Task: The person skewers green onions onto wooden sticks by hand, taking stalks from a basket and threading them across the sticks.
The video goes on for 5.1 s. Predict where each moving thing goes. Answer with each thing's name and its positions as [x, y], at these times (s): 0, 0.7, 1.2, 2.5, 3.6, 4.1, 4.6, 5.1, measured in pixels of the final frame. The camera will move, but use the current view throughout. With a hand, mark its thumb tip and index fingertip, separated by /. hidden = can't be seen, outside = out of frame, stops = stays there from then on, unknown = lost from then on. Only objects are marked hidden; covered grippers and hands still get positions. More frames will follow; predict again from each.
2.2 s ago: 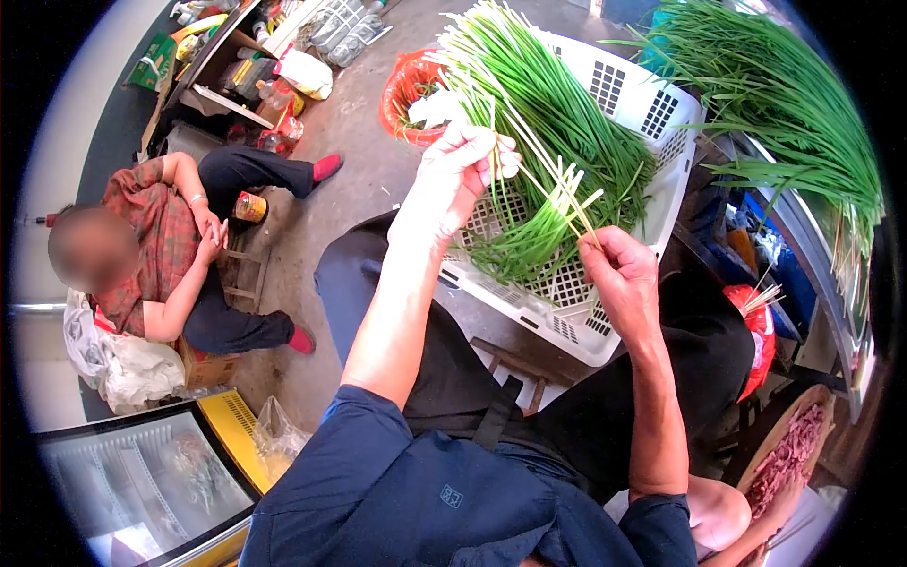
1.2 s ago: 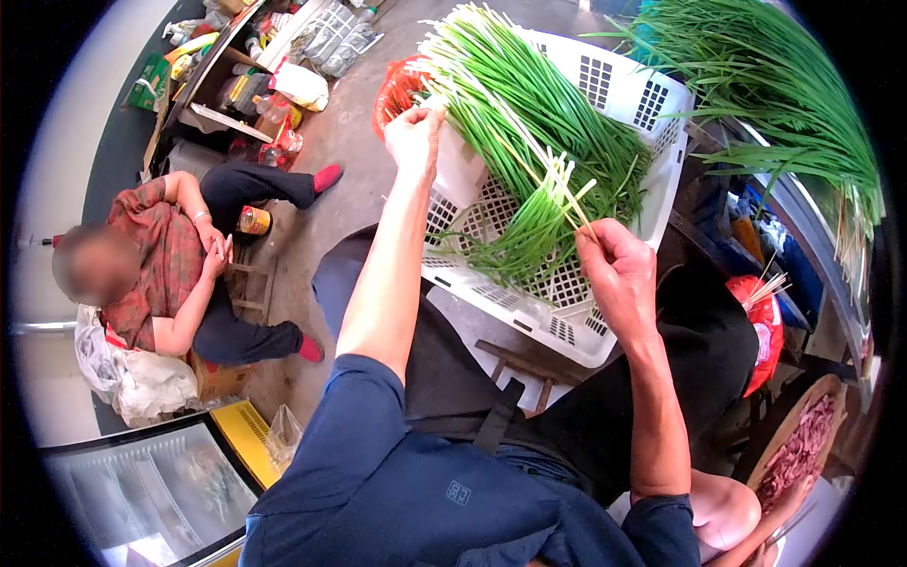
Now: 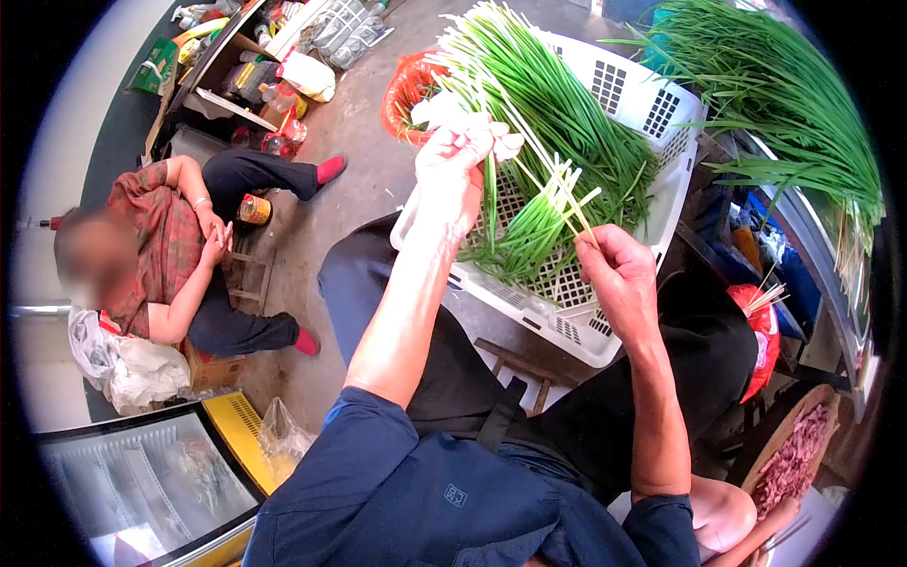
green onion stalk: [489, 159] [494, 163] [547, 191] hidden hidden hidden hidden hidden
green onion stalk: hidden hidden hidden [468, 152] [489, 158] stops
left hand: [486, 130]/[488, 117] [492, 138]/[493, 130] [547, 185]/[554, 181] [467, 116]/[473, 114] [489, 131]/[490, 117] stops

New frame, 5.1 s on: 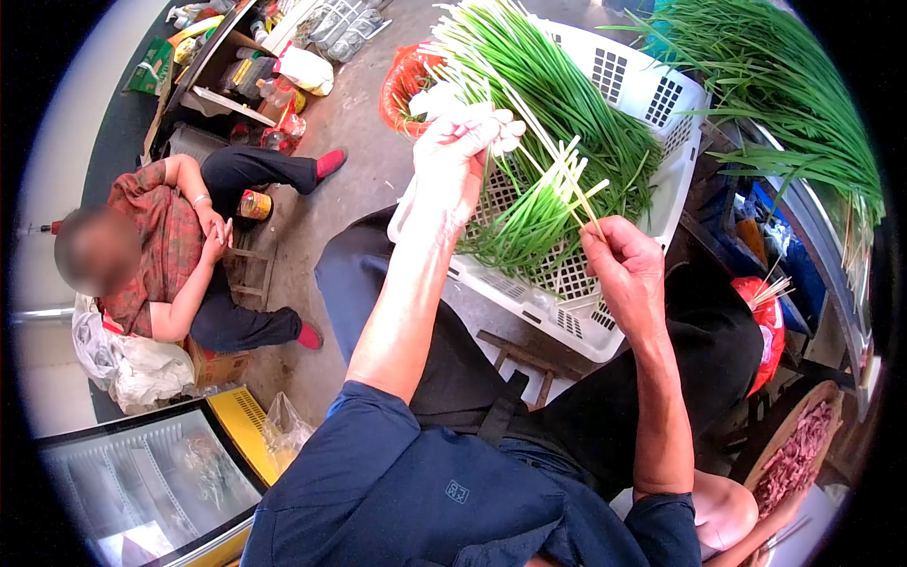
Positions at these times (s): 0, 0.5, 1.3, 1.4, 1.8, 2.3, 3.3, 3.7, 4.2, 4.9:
green onion stalk: hidden hidden [465, 95] [465, 94] [442, 93] [483, 144] [488, 144] [492, 147] [545, 175] hidden
left hand: [487, 120]/[489, 108] [484, 123]/[494, 118] [467, 91]/[452, 94] [465, 91]/[454, 94] [430, 76]/[425, 76] [483, 117]/[485, 108] [489, 121]/[490, 108] [481, 119]/[493, 119] [507, 140]/[506, 134] [418, 66]/[416, 64]

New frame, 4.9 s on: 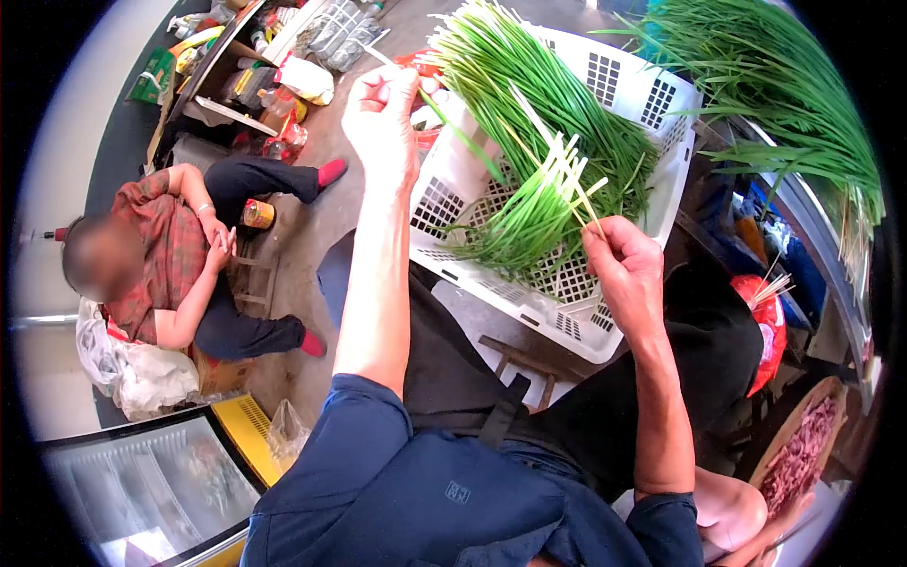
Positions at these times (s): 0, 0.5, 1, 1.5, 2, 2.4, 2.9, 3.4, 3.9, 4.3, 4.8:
green onion stalk: [429, 102] [478, 151] [476, 154] [484, 153] [539, 183] hidden hidden hidden hidden hidden hidden
green onion stalk: hidden hidden hidden hidden hidden hidden [459, 100] [482, 151] [484, 154] [490, 158] [514, 173]
left hand: [413, 77]/[411, 74] [477, 132]/[483, 116] [473, 127]/[476, 113] [478, 133]/[484, 120] [533, 174]/[539, 165] [470, 99]/[459, 103] [448, 91]/[446, 96] [480, 130]/[472, 128] [478, 133]/[464, 127] [487, 136]/[475, 135] [509, 154]/[521, 152]

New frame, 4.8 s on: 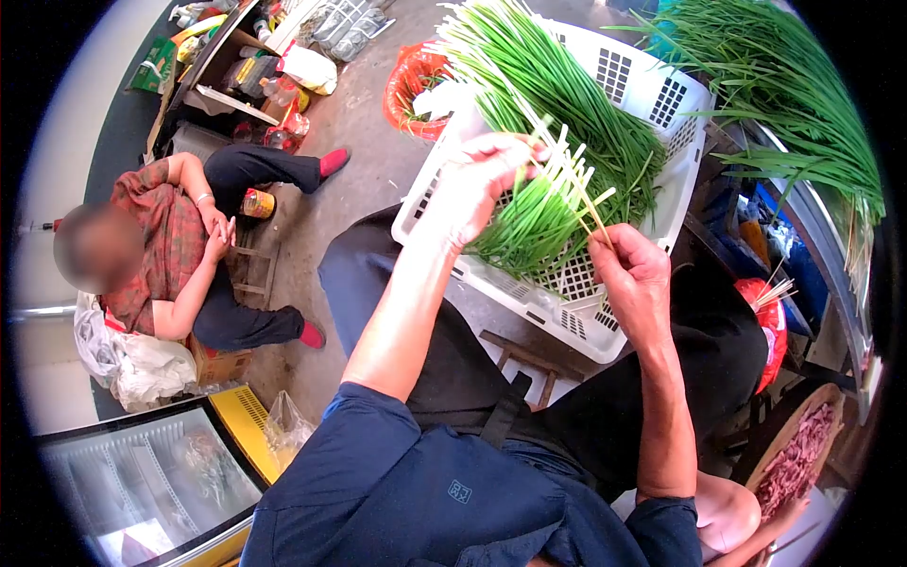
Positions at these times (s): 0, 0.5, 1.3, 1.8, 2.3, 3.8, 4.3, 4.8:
green onion stalk: hidden [476, 96] [482, 137] [502, 137] [502, 142] [509, 141] [556, 174] hidden
left hand: [520, 148]/[532, 146] [468, 97]/[459, 100] [482, 113]/[485, 105] [499, 121]/[502, 108] [505, 123]/[505, 116] [507, 130]/[510, 130] [551, 172]/[558, 159] [486, 78]/[474, 87]
right hand: [595, 244]/[593, 248] [597, 237]/[597, 243] [602, 237]/[598, 237] [594, 239]/[590, 240] [595, 242]/[591, 241] [597, 242]/[594, 244] [603, 239]/[599, 241] [608, 234]/[605, 235]

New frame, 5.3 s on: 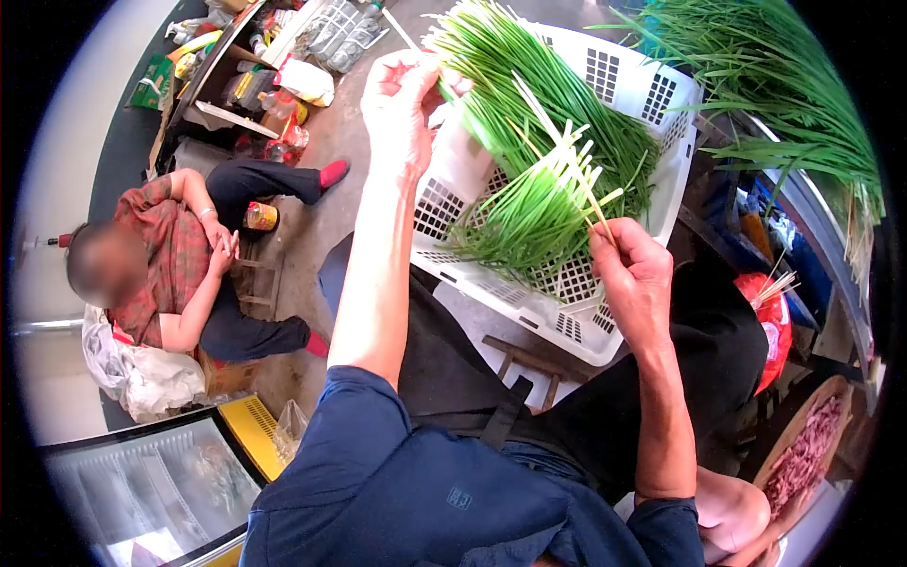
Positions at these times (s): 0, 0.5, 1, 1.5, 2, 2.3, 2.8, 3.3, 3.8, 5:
green onion stalk: [437, 78] [474, 134] [487, 139] [490, 142] [489, 143] [495, 150] [539, 175] hidden hidden hidden
green onion stalk: hidden hidden hidden hidden hidden hidden hidden [461, 100] [424, 102] [494, 146]
left hand: [433, 67]/[429, 62] [475, 119]/[474, 113] [486, 127]/[490, 116] [484, 127]/[490, 124] [486, 127]/[489, 122] [490, 131]/[494, 132] [531, 170]/[543, 162] [460, 99]/[452, 96] [415, 75]/[417, 70] [494, 134]/[493, 118]

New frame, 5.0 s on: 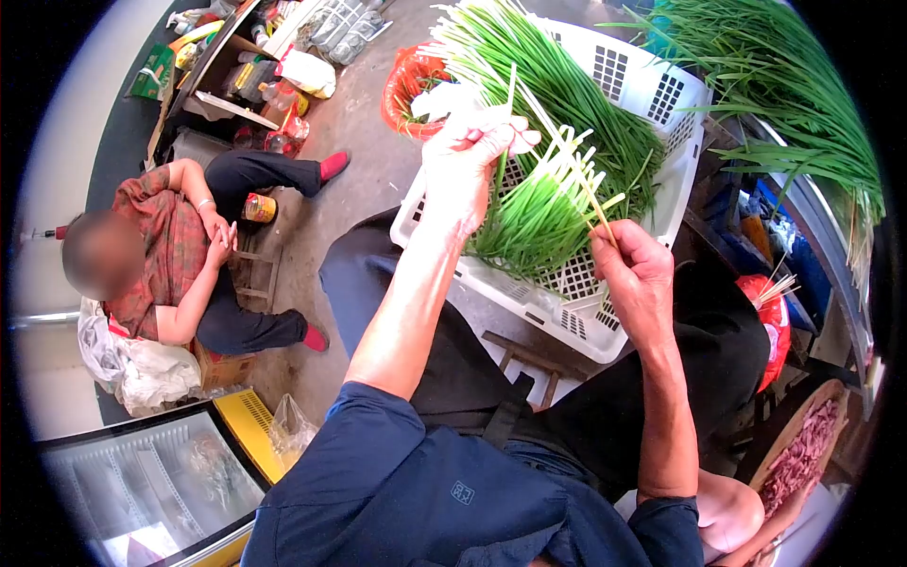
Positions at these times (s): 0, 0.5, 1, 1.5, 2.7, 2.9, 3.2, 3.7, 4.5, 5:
pair of wooden skewers with green onions: [570, 167] [573, 171] [581, 158] [578, 160] [569, 164] [564, 165] [565, 166] [568, 166] [585, 165] [582, 135]
green onion stalk: [506, 139] [513, 149] [554, 151] hidden hidden hidden hidden hidden hidden hidden
green onion stalk: hidden hidden hidden [473, 91] [504, 143] [504, 141] [503, 139] [507, 139] [549, 167] hidden
left hand: [506, 127]/[505, 111] [511, 139]/[522, 139] [510, 98]/[508, 97] [469, 91]/[460, 90] [506, 127]/[507, 114] [505, 121]/[505, 110] [502, 121]/[502, 107] [508, 124]/[509, 111] [543, 162]/[546, 154] [480, 122]/[483, 120]
right hand: [597, 240]/[593, 242] [600, 245]/[598, 248] [608, 232]/[606, 236] [615, 238]/[613, 239] [603, 241]/[600, 241] [598, 240]/[595, 240] [599, 241]/[595, 238] [601, 242]/[597, 240] [606, 246]/[600, 248] [630, 225]/[625, 232]

